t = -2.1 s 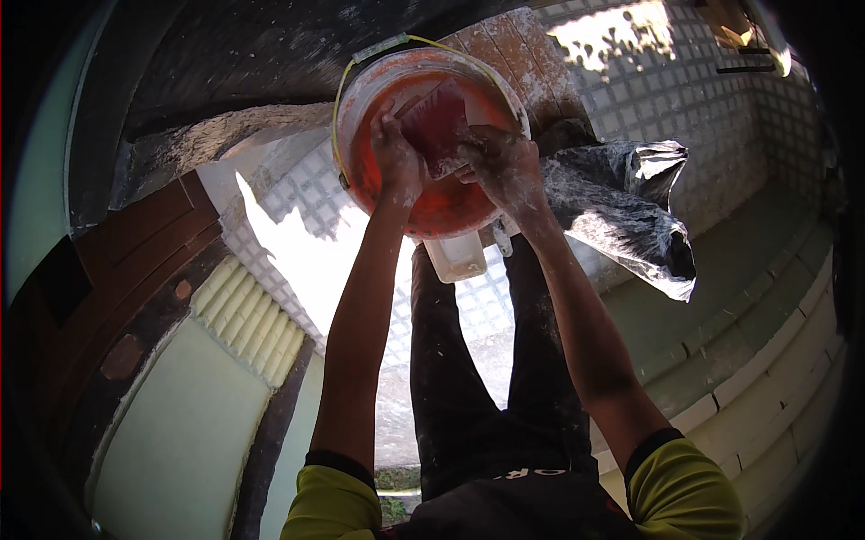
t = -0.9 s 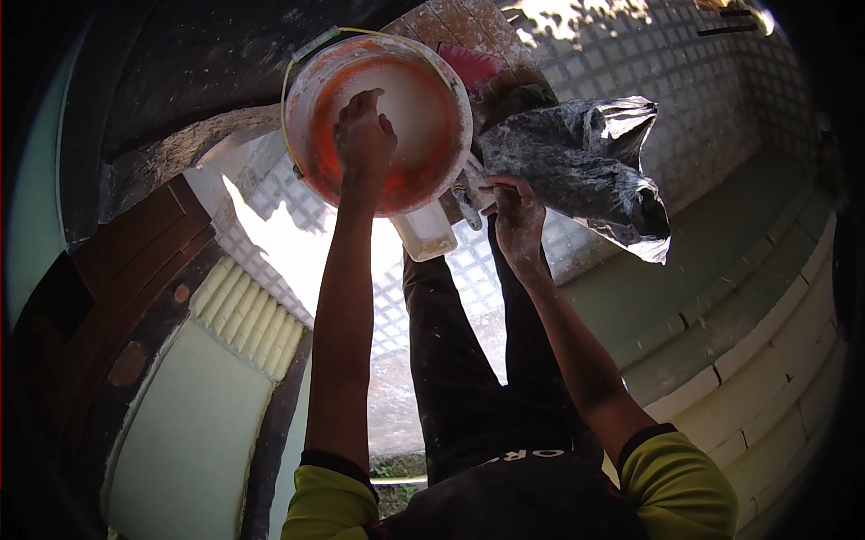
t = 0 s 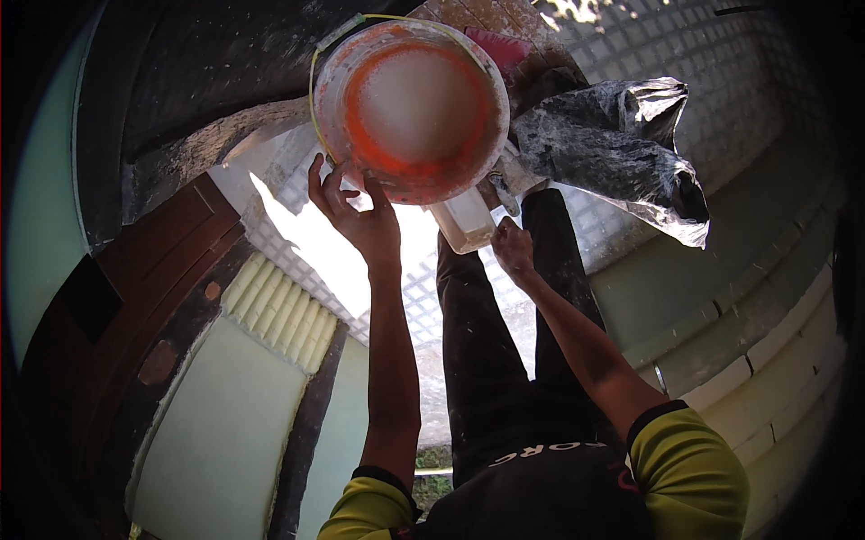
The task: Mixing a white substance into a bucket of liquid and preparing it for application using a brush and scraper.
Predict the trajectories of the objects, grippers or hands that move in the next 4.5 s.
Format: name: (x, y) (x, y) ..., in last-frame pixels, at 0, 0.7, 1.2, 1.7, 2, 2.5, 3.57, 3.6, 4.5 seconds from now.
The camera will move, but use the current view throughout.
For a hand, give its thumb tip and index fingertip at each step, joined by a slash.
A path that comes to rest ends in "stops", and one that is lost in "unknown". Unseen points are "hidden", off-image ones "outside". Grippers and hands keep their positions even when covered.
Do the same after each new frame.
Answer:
white rectangular plastic tub: (462, 221) (460, 263) (437, 267) (423, 280) (444, 255) (471, 288) (507, 250) (506, 253) (397, 274)
metal putty knife: (501, 189) (501, 189) (512, 175) (521, 267) (464, 451) (497, 525) (506, 479) (503, 470) (400, 512)
left hand: (368, 171)/(349, 161) (403, 257)/(436, 234) (377, 267)/(417, 240) (359, 288)/(404, 247) (340, 279)/(410, 214) (312, 343)/(423, 220) (395, 289)/(459, 212) (392, 291)/(461, 215) (253, 342)/(279, 256)
right hand: (496, 231)/(502, 231) (491, 284)/(499, 286) (504, 188)/(516, 174) (534, 275)/(530, 264) (524, 423)/(506, 396) (535, 478)/(510, 468) (522, 446)/(509, 414) (517, 439)/(505, 407) (411, 483)/(387, 460)

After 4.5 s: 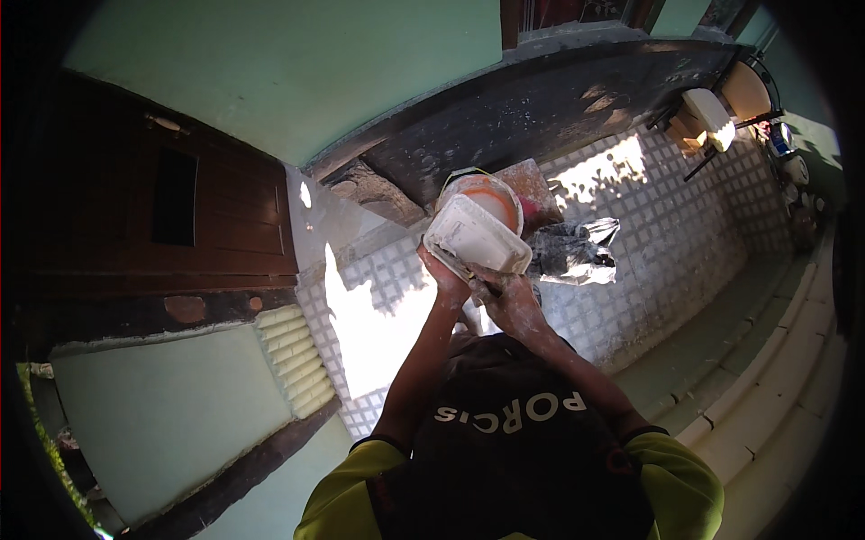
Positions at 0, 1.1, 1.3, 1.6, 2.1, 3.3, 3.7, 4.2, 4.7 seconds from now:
white rectangular plastic tub: (477, 242) (486, 238) (488, 234) (471, 239) (462, 269) (447, 242) (465, 240) (475, 249) (485, 226)
metal putty knife: (476, 277) (484, 266) (482, 270) (484, 283) (465, 294) (445, 283) (463, 274) (480, 266) (474, 258)
left hand: (412, 243)/(443, 219) (443, 228)/(459, 213) (442, 233)/(447, 211) (401, 249)/(427, 219) (422, 258)/(453, 250) (391, 239)/(413, 214) (412, 247)/(423, 220) (421, 217)/(456, 202) (428, 229)/(445, 192)
right hand: (476, 285)/(471, 268) (488, 282)/(482, 261) (489, 281)/(480, 259) (485, 294)/(475, 274) (486, 307)/(468, 290) (454, 300)/(447, 278) (463, 284)/(459, 265) (483, 280)/(479, 260) (483, 275)/(480, 255)

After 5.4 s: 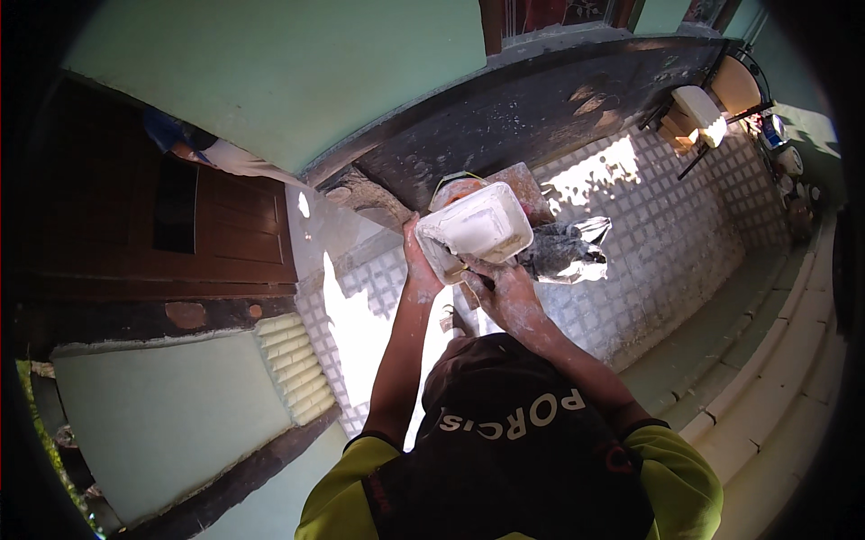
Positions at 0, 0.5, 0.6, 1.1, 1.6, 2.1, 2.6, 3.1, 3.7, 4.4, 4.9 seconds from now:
white rectangular plastic tub: (474, 232) (474, 230) (474, 231) (454, 242) (419, 251) (411, 284) (416, 291) (423, 300) stops
metal putty knife: (465, 266) (461, 269) (464, 270) (443, 281) (444, 266) (494, 257) (497, 267) (494, 249) (497, 264) stops
left hand: (410, 214)/(455, 206) (409, 230)/(429, 217) (410, 233)/(427, 225) (401, 255)/(412, 257) (381, 273)/(394, 260) (371, 306)/(383, 298) (374, 314)/(386, 301) (381, 320)/(396, 307) stops
right hand: (467, 279)/(465, 261) (465, 282)/(466, 262) (465, 281)/(466, 261) (448, 296)/(448, 277) (452, 280)/(450, 263) (487, 255)/(493, 254) (491, 257)/(489, 267) (492, 254)/(496, 251) (495, 265)/(497, 262) (510, 259)/(516, 257) (504, 268)/(505, 261)

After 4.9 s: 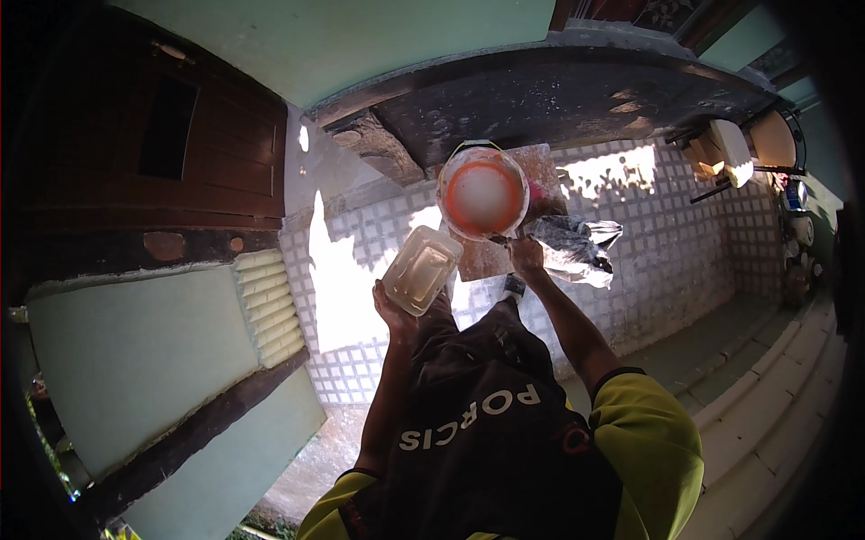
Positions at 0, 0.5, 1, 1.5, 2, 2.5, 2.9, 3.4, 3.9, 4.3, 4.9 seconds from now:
white rectangular plastic tub: (422, 270) (427, 267) (444, 246) (458, 246) (456, 231) (445, 233) (443, 243) (447, 258) (470, 270) (504, 251) (501, 232)
metal putty knife: (508, 243) (499, 221) (513, 227) (518, 231) (505, 249) (495, 249) (497, 263) (481, 293) (487, 298) (520, 279) (526, 293)
left hand: (375, 285)/(392, 271) (381, 279)/(394, 270) (396, 258)/(402, 250) (417, 241)/(417, 231) (423, 219)/(420, 203) (419, 216)/(418, 199) (424, 214)/(429, 198) (458, 200)/(464, 200) (506, 218)/(508, 219) (460, 199)/(507, 213) (444, 205)/(483, 184)
right hand: (507, 249)/(510, 242) (503, 226)/(503, 228) (513, 237)/(518, 237) (536, 245)/(534, 226) (518, 265)/(514, 247) (509, 266)/(505, 247) (514, 280)/(507, 257) (506, 313)/(497, 289) (505, 311)/(495, 290) (532, 293)/(522, 271) (541, 314)/(531, 289)

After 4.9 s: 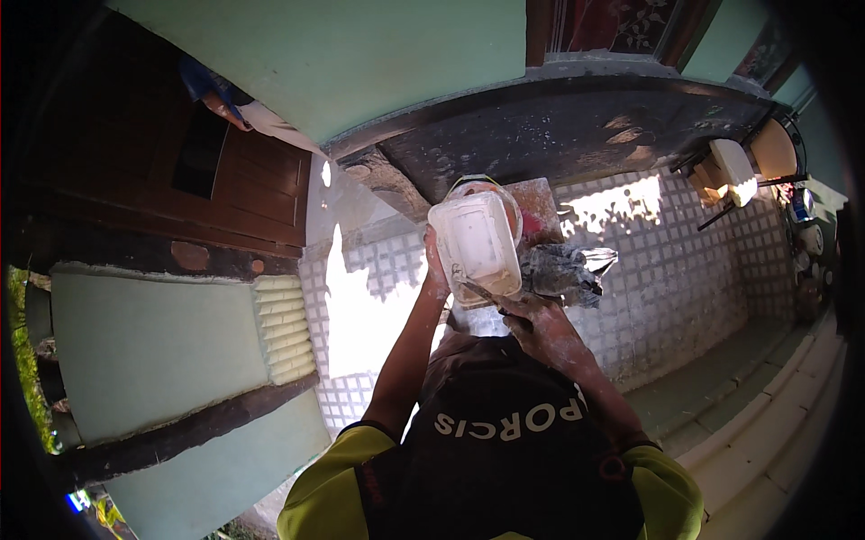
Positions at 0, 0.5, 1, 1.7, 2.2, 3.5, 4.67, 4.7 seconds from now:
white rectangular plastic tub: (476, 248) (498, 250) (488, 237) (459, 239) (448, 239) (434, 228) stops
metal putty knife: (495, 301) (493, 272) (487, 267) (461, 256) (444, 271) (443, 284) stops
left hand: (422, 224)/(461, 207) (432, 230)/(474, 211) (428, 241)/(457, 219) (410, 271)/(426, 233) (390, 209)/(422, 199) (390, 204)/(440, 205) (387, 222)/(426, 209) (387, 223)/(425, 210)
right hand: (510, 321)/(499, 297) (504, 299)/(496, 276) (488, 280)/(486, 259) (468, 274)/(463, 259) (451, 290)/(443, 270) (447, 303)/(439, 282) (453, 302)/(448, 291) (452, 302)/(447, 291)

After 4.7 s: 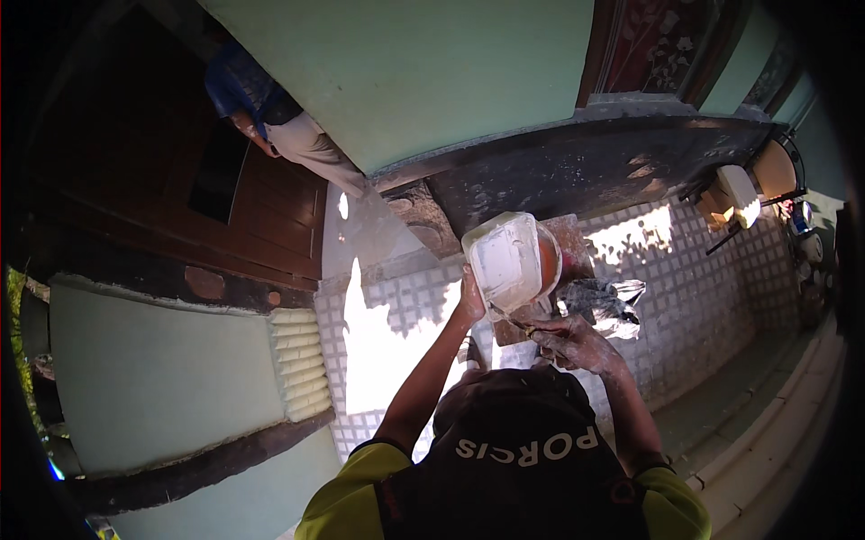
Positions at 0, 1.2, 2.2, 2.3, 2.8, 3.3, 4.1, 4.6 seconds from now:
white rectangular plastic tub: (503, 263) (489, 256) (499, 271) (501, 270) (519, 287) (525, 288) (495, 274) (498, 275)
metal putty knife: (524, 327) (502, 330) (508, 326) (510, 327) (525, 321) (524, 305) (515, 339) (523, 343)
left hand: (455, 260)/(487, 247) (439, 266)/(464, 240) (457, 265)/(492, 257) (457, 263)/(491, 256) (480, 274)/(516, 266) (488, 283)/(520, 272) (454, 276)/(481, 267) (452, 280)/(472, 268)
right hand: (537, 339)/(527, 328) (504, 347)/(503, 328) (513, 344)/(510, 322) (512, 345)/(510, 324) (526, 331)/(523, 315) (524, 314)/(525, 296) (525, 357)/(520, 336) (530, 362)/(523, 342)

